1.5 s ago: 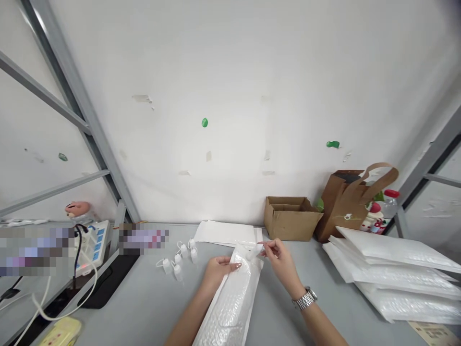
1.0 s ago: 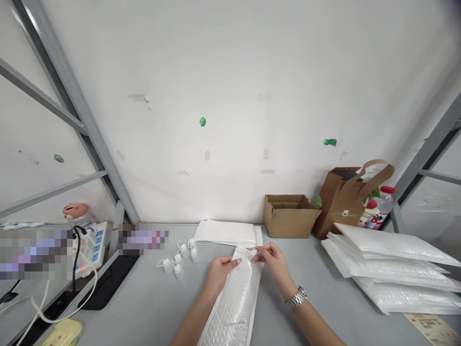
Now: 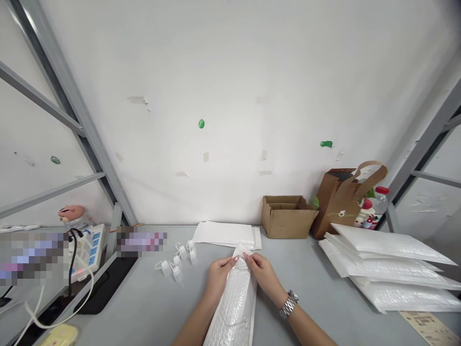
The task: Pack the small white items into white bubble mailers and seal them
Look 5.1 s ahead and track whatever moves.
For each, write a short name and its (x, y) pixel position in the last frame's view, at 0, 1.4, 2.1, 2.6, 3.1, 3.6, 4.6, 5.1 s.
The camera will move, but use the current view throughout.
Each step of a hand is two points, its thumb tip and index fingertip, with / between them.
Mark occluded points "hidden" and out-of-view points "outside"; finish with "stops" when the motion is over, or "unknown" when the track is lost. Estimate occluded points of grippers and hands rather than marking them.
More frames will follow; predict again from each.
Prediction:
white bubble mailer: (233, 303) (286, 322) (403, 243) (384, 243) stops
white bubble mailer: (226, 234) (226, 234) (226, 234) (226, 234) (223, 233) (241, 219) hidden hidden
left hand: (239, 258)/(242, 258) (247, 265)/(250, 259) (235, 254)/(238, 252) (233, 252)/(235, 250) (230, 250)/(231, 248) (221, 244)/(220, 239) unknown
right hand: (244, 255)/(248, 269) (287, 267)/(283, 254) (370, 250)/(350, 238) (300, 248)/(295, 237) (236, 240)/(239, 232) (261, 234)/(263, 244) (190, 259)/(194, 252) (189, 260)/(189, 260)

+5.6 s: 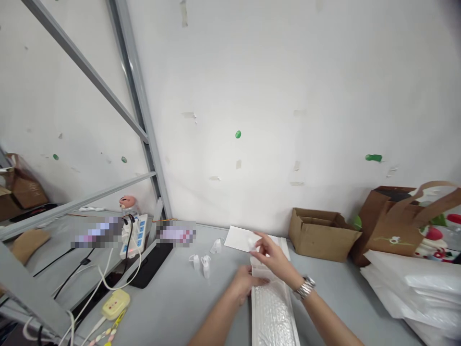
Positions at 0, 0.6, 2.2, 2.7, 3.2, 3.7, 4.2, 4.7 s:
white bubble mailer: (272, 300) (267, 310) (265, 312) hidden hidden (263, 307) (267, 311) (269, 314)
small white bottle with loop: (254, 244) (284, 265) hidden hidden hidden hidden hidden hidden
small white bottle with loop: (218, 245) (218, 245) (218, 245) (218, 245) (265, 252) hidden hidden hidden
small white bottle with loop: (213, 250) (213, 250) (213, 250) (213, 250) (213, 250) (213, 250) (211, 243) (241, 242)
left hand: (271, 280)/(266, 272) (274, 275)/(273, 273) (266, 263)/(266, 275) unknown
right hand: (253, 250)/(251, 236) (282, 267)/(282, 257) (278, 267)/(280, 283) (214, 238)/(216, 235) (264, 243)/(261, 249) (269, 260)/(277, 280) (209, 244)/(210, 240) (239, 244)/(236, 228)

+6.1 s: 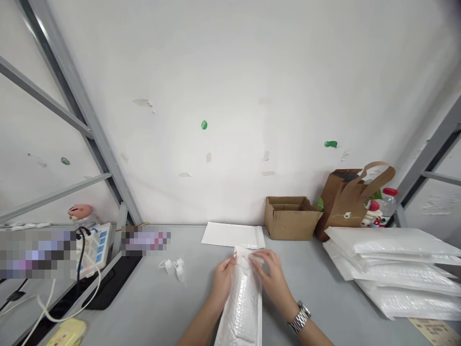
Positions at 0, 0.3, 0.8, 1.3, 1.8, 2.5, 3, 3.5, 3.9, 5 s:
white bubble mailer: (241, 303) (240, 297) (247, 301) (247, 307) (264, 300) (414, 237) (374, 240) stops
white bubble mailer: (233, 235) (233, 235) (233, 235) (233, 235) (233, 235) (233, 235) (233, 235) (233, 235) (233, 236) (237, 290)
left hand: (238, 255)/(242, 265) (237, 253)/(238, 254) (240, 256)/(243, 254) (238, 253)/(242, 255) (233, 250)/(238, 249) (230, 254)/(234, 250) (232, 252)/(237, 251) (245, 273)/(247, 260) (223, 264)/(232, 253) (241, 264)/(233, 250)
right hand: (253, 259)/(252, 255) (245, 270)/(240, 286) (252, 261)/(249, 256) (252, 263)/(244, 261) (276, 253)/(275, 250) (371, 247)/(352, 237) (349, 248)/(351, 233) (190, 261)/(190, 244) (239, 239)/(241, 235) (234, 240)/(236, 241)

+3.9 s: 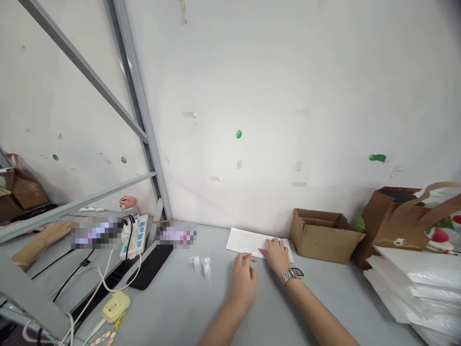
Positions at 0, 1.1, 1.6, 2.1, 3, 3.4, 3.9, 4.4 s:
white bubble mailer: (258, 244) (264, 300) (264, 300) (265, 299) (267, 302) (263, 304) (263, 307) (262, 310)
small white bottle with loop: (207, 261) (207, 261) (206, 263) (214, 268) (287, 256) hidden hidden hidden
small white bottle with loop: (207, 271) (207, 271) (207, 271) (207, 271) (207, 271) (207, 271) (218, 275) (254, 249)
left hand: (248, 271)/(257, 262) (266, 274)/(257, 259) unknown
right hand: (263, 249)/(265, 245) (259, 248)/(261, 250) (202, 262)/(202, 265) (213, 254)/(215, 260) (285, 243)/(288, 250) (276, 251)/(287, 266) (218, 273)/(212, 274) (252, 249)/(247, 234)

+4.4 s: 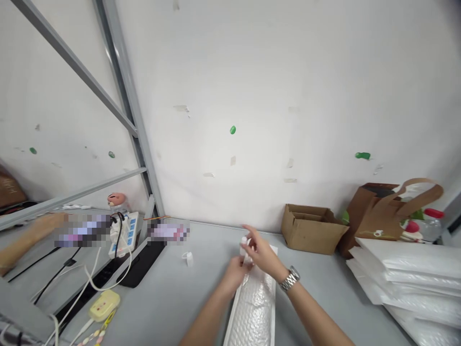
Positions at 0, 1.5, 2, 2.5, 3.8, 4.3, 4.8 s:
white bubble mailer: (254, 300) (257, 296) (264, 299) (266, 303) (272, 247) (265, 250) (246, 244)
small white bottle with loop: (189, 259) (194, 259) (285, 250) hidden hidden hidden hidden
left hand: (251, 254)/(252, 252) (255, 256)/(257, 255) (269, 273)/(266, 274) (276, 275)/(277, 284) (277, 290)/(254, 248) (267, 271)/(251, 247) (261, 262)/(248, 251)
right hand: (245, 243)/(240, 229) (190, 269)/(189, 260) (284, 247)/(283, 242) (282, 259)/(283, 275) (278, 267)/(272, 275) (277, 268)/(268, 268) (279, 265)/(270, 255)

